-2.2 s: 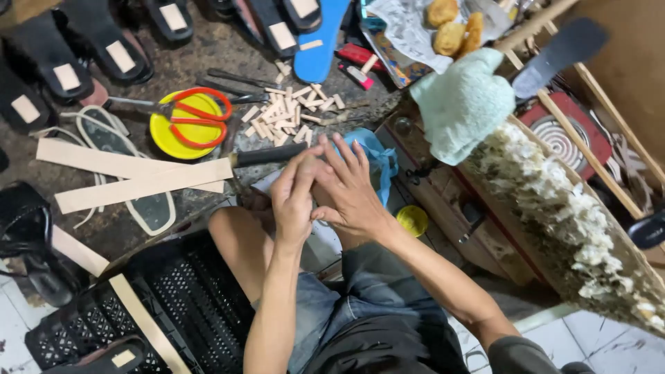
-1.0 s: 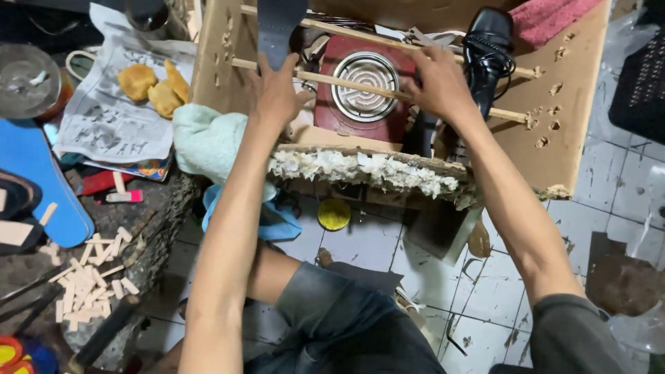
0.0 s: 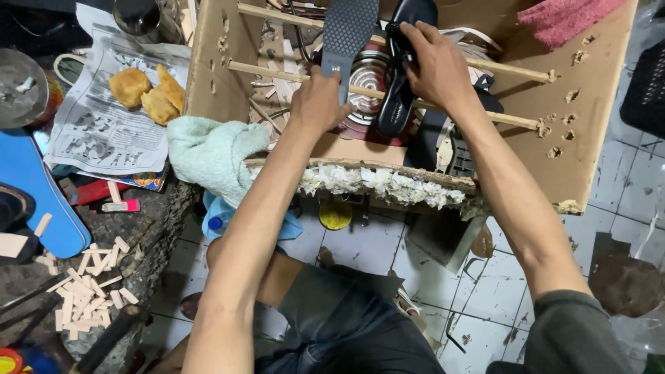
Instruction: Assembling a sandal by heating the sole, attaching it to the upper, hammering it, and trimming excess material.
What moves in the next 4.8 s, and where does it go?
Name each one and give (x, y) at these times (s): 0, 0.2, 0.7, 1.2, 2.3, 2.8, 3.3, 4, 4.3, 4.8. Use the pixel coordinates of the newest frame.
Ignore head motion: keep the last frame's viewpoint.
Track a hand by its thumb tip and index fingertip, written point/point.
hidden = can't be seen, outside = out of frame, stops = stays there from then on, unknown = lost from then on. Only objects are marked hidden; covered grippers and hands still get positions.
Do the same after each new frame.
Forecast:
black strappy sandal upper with pink underside: (404, 64) (404, 66) (404, 44) (399, 47) (413, 34) (402, 60) (397, 64) (395, 65) (396, 64) (413, 82)
dark heeled rubber sole: (347, 36) (345, 36) (345, 36) (347, 38) (347, 38) (348, 39) (347, 41) (346, 37) (348, 33) (356, 48)
left hand: (355, 107)/(336, 80) (353, 107)/(334, 76) (355, 116)/(338, 77) (342, 114)/(338, 82) (343, 117)/(340, 81) (341, 117)/(342, 80) (352, 117)/(343, 76) (339, 119)/(343, 81) (344, 113)/(341, 77) (408, 120)/(418, 77)
right hand: (408, 64)/(404, 23) (417, 60)/(426, 19) (446, 25)/outside (420, 44)/outside (461, 12)/outside (406, 46)/(402, 70) (403, 47)/(398, 67) (401, 50)/(396, 70) (403, 51)/(395, 69) (410, 52)/(412, 81)

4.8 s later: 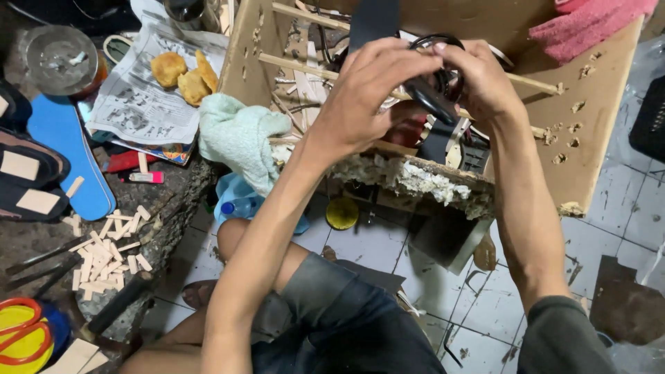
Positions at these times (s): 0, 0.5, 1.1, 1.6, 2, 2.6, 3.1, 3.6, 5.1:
black strappy sandal upper with pink underside: (429, 83) (271, 306) (248, 350) (226, 373) (224, 371) (242, 359) (250, 356) (213, 351) (221, 347)
hammer with black handle: (109, 314) (109, 314) (112, 310) (153, 318) (278, 277) (236, 303) (240, 322) (245, 303) (261, 308)
left hand: (425, 103)/(437, 62) (271, 284)/(264, 258) (228, 338)/(225, 334) (211, 351)/(209, 342) (213, 341)/(215, 333) (222, 335)/(222, 330) (228, 334)/(224, 331) (204, 373)/outside outside
right hand: (430, 45)/(430, 72) (265, 234)/(247, 221) (118, 321)/(88, 326) (142, 357)/(120, 338) (261, 306)/(257, 278) (212, 340)/(210, 313) (219, 352)/(214, 326) (230, 335)/(250, 349) (252, 331)/(270, 351)

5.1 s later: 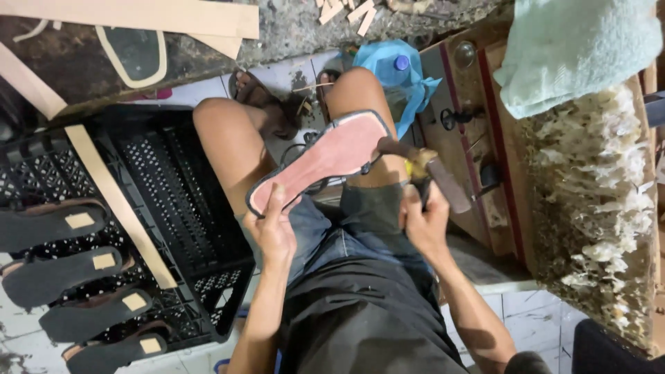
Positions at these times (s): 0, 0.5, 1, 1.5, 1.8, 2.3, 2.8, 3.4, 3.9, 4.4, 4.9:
black strappy sandal upper with pink underside: (320, 161) (330, 164) (312, 181) (323, 187) (333, 167) (328, 161) (330, 177) (337, 171) (339, 166) stops
hammer with black handle: (422, 175) (400, 189) (318, 93) (270, 48) stops
left hand: (279, 192)/(272, 187) (290, 189)/(284, 182) (271, 181)/(266, 175) (287, 171)/(288, 163) (294, 152)/(293, 151) (288, 153)/(290, 153) (307, 176)/(298, 159) (306, 173)/(299, 159) (318, 174)/(300, 164) (316, 172)/(302, 163) (302, 164)/(305, 167)
right hand: (411, 184)/(406, 214) (385, 205)/(379, 222) (320, 115)/(317, 82) (312, 29)/(305, 16) outside outside (336, 166)/(333, 161) (330, 172)/(328, 166) (327, 172)/(323, 166) (333, 173)/(329, 170) (340, 177)/(336, 169)

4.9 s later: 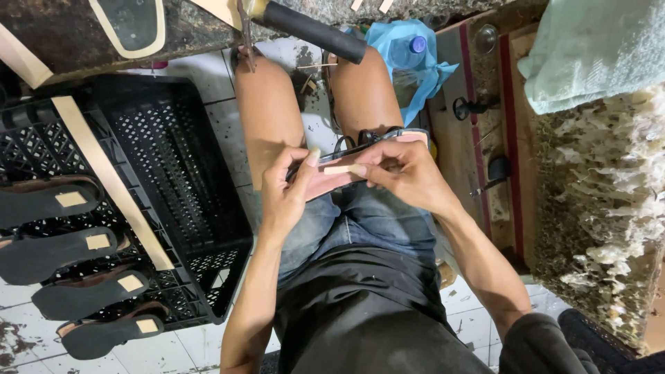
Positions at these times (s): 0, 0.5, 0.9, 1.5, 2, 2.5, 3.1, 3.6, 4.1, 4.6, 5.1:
black strappy sandal upper with pink underside: (357, 161) (358, 159) (356, 160) (349, 147) (349, 149) (352, 150) (351, 152) (355, 147) (349, 146) (352, 148) (363, 164)
small beige strip: (338, 169) (341, 167) (342, 166) (328, 151) (330, 152) (334, 153) (330, 153) (333, 152) (329, 151) (331, 150) (350, 148)
small beige strip: hidden hidden hidden hidden outside (353, 171) (332, 170) (333, 170) (337, 164) (338, 166) (345, 165)
left hand: (316, 155)/(319, 158) (330, 166)/(316, 156) (328, 164)/(314, 157) (314, 152)/(301, 151) (315, 152)/(303, 150) (317, 154)/(302, 144) (322, 151)/(314, 141) (326, 169)/(307, 143) (321, 164)/(303, 141) (320, 165)/(290, 138) (336, 146)/(324, 135)
right hand: (356, 171)/(353, 163) (354, 164)/(353, 161) (355, 164)/(367, 160) outside outside (366, 176)/(375, 170) (346, 168)/(345, 164) (346, 163)/(347, 160) (345, 159)/(356, 144) (351, 161)/(346, 148) (393, 162)/(389, 152)

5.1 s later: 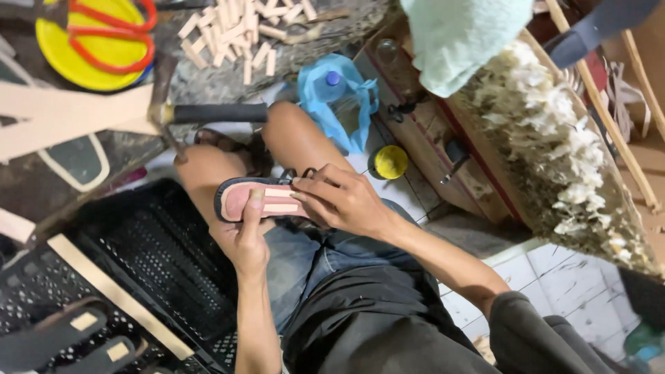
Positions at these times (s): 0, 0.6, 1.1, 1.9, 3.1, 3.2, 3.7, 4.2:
black strappy sandal upper with pink underside: (287, 203) (471, 157) (575, 117) (543, 128) (294, 269) (293, 271) (309, 276) (310, 275)
dark heeled rubber sole: (603, 23) (603, 23) (603, 27) (652, 53) (346, 278) (345, 278) (345, 287) (348, 287)
small beige strip: (279, 192) (476, 137) (595, 93) (557, 107) hidden hidden hidden hidden
small beige strip: (281, 208) (460, 142) (580, 91) (542, 106) hidden hidden hidden hidden
left hand: (264, 196)/(253, 190) (483, 108)/(464, 83) (619, 51)/(595, 47) (574, 66)/(561, 53) (265, 239)/(281, 205) (270, 243)/(287, 208) (283, 247)/(299, 218) (285, 247)/(301, 218)
right hand: (300, 193)/(294, 186) (502, 117)/(503, 102) (621, 53)/outside (623, 75)/outside (346, 259)/(334, 212) (346, 261)/(335, 213) (345, 268)/(333, 213) (346, 268)/(334, 215)

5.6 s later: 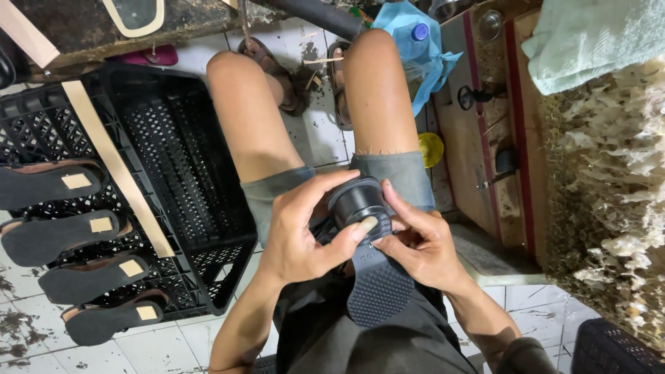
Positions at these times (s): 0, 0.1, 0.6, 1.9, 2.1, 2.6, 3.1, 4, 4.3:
black strappy sandal upper with pink underside: (348, 229) (348, 229) (359, 207) (361, 182) (360, 182) (361, 180) (361, 179) (358, 184) (356, 185)
dark heeled rubber sole: (373, 252) (373, 255) (357, 232) (370, 207) (369, 207) (370, 201) (375, 196) (366, 207) (365, 210)
left hand: (369, 227)/(359, 170) (378, 231)/(363, 168) (304, 193)/(290, 158) (353, 227)/(347, 203) (355, 225)/(347, 211) (358, 213)/(345, 220) (359, 209)/(344, 224) (358, 215)/(344, 203) (355, 216)/(338, 213)
right hand: (374, 240)/(385, 188) (373, 242)/(380, 192) (370, 259)/(361, 175) (367, 203)/(375, 197) (365, 200)/(373, 197) (368, 191)/(374, 186) (389, 177)/(398, 168) (385, 192)/(396, 177) (383, 197)/(396, 182)

